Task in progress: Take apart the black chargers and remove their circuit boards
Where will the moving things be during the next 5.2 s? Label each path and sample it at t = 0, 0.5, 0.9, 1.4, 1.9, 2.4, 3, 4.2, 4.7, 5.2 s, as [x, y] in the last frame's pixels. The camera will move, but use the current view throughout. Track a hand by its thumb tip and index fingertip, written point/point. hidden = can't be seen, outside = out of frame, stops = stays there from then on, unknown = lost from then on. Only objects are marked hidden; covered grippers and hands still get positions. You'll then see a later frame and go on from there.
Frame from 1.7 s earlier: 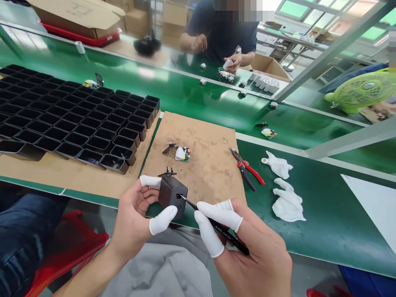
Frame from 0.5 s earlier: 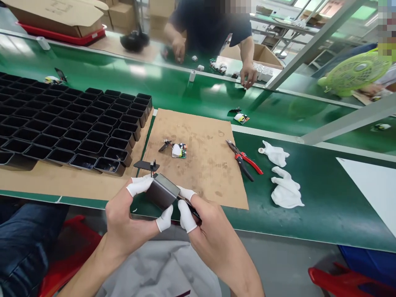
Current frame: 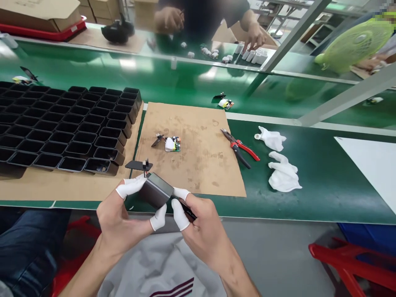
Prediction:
black charger: [156, 191] [159, 187] [169, 189] [170, 189] [169, 188] [163, 192] [157, 196] hidden hidden [166, 172]
black tweezers: [187, 210] [190, 211] [219, 206] [210, 213] [206, 212] [197, 213] [188, 218] [213, 161] stops
circuit board with plug cap: [225, 103] [225, 103] [225, 103] [225, 103] [225, 103] [225, 103] [225, 103] [225, 103] [192, 94] [179, 91]
left hand: [160, 205]/[143, 186] [163, 201]/[147, 179] [173, 199]/[159, 178] [174, 201]/[159, 179] [171, 201]/[160, 182] [166, 201]/[151, 185] [161, 207]/[143, 191] unknown
right hand: [174, 201]/[169, 216] [182, 201]/[168, 199] [209, 199]/[204, 188] [201, 203]/[191, 199] [197, 201]/[188, 209] [184, 201]/[170, 204] [178, 208]/[163, 210] [166, 103]/[167, 104] unknown

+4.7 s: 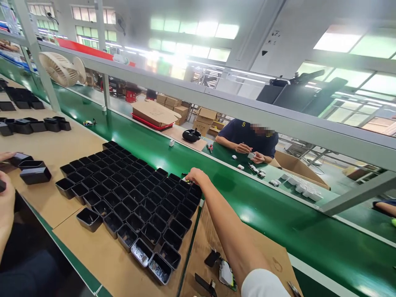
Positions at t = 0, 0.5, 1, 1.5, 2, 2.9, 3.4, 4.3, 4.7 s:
circuit board with plug cap: [209, 194] [229, 209] [241, 259] [246, 263] stops

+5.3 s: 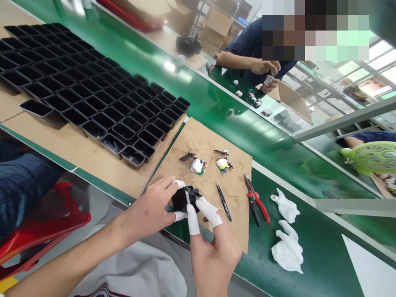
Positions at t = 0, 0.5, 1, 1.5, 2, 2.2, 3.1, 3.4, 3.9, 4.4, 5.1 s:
black charger: [185, 200] [184, 198] [188, 199] [194, 197] [196, 198] [194, 199] [203, 199] [202, 198] [200, 197] [220, 208] [208, 204]
left hand: [176, 207]/[180, 201] [175, 205]/[179, 202] [173, 207]/[182, 201] [184, 202]/[189, 200] [183, 208]/[191, 204] [178, 209]/[188, 204] [180, 196]/[179, 186] [181, 197]/[181, 188] [182, 198]/[180, 189] [180, 198]/[178, 188] [183, 204]/[185, 193]
right hand: [195, 211]/[195, 200] [193, 210]/[188, 201] [194, 217]/[191, 205] [199, 214]/[196, 198] [204, 222]/[204, 202] [200, 218]/[201, 200] [202, 211]/[205, 194] [201, 211]/[206, 195] [199, 212]/[199, 197] [234, 212]/[223, 197] [206, 211]/[213, 196]

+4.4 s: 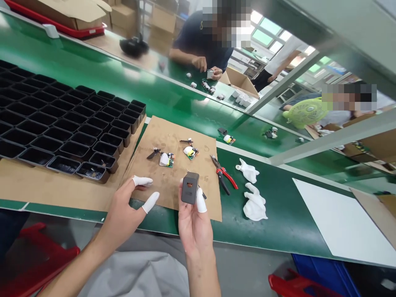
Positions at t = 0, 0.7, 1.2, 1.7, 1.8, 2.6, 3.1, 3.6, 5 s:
black charger: [189, 188] [180, 189] [178, 187] [180, 189] [177, 189] [176, 190] [191, 198] [178, 190] [189, 188]
left hand: [154, 192]/[151, 184] [158, 197]/[158, 186] [169, 218]/[177, 184] [170, 218]/[179, 186] [166, 215]/[180, 190] [157, 196]/[158, 176] [155, 195]/[153, 176] [170, 199]/[177, 176] [179, 196]/[188, 182]
right hand: [199, 188]/[191, 178] [180, 195]/[181, 180] [185, 200]/[177, 186] [189, 203]/[175, 190] [187, 204]/[175, 191] [181, 200]/[180, 191] [198, 193]/[191, 187] [182, 189]/[192, 176] [190, 185]/[190, 176]

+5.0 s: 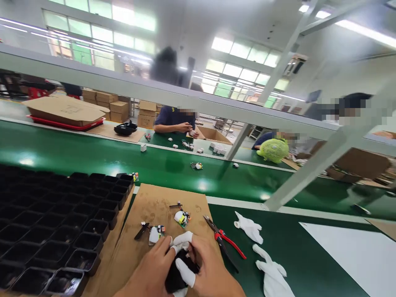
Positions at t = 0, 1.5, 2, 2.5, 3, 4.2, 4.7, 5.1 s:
black charger: [179, 271] hidden [150, 269] [138, 264] stops
circuit board with plug cap: [134, 177] [142, 152] [192, 213] [183, 229] [192, 242] [200, 250] [191, 246] [189, 244]
black charger shell: [65, 283] [65, 283] [65, 283] [66, 271] [151, 265] [177, 243] [177, 248] [176, 249]
right hand: [178, 268]/[175, 253] [136, 153]/[137, 152] [196, 210]/[190, 207] [185, 232]/[183, 218] [185, 257]/[190, 223] outside/[201, 240] [193, 294]/[193, 236] [188, 290]/[194, 236]

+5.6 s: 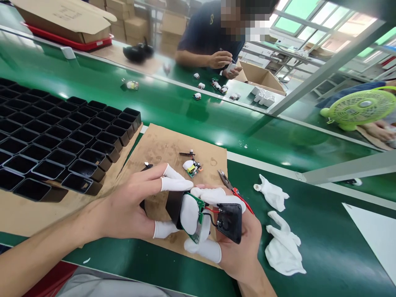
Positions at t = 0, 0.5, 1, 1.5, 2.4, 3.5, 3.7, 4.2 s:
circuit board with plug cap: [192, 215] [189, 212] [187, 211] [181, 215] outside [202, 241] [195, 234] [172, 235]
black charger shell: [176, 208] [177, 207] [179, 208] [178, 213] outside [201, 281] [198, 278] [174, 271]
left hand: [178, 224]/[198, 190] [181, 222]/[196, 190] [180, 229]/[194, 197] [171, 223]/[188, 197] outside outside/[187, 268] outside/[190, 261] outside/[171, 243]
right hand: [177, 253]/[202, 197] [176, 243]/[201, 195] [172, 232]/[190, 192] [179, 221]/[187, 190] outside [210, 286]/[195, 262] [201, 282]/[186, 255] [214, 247]/[218, 230]

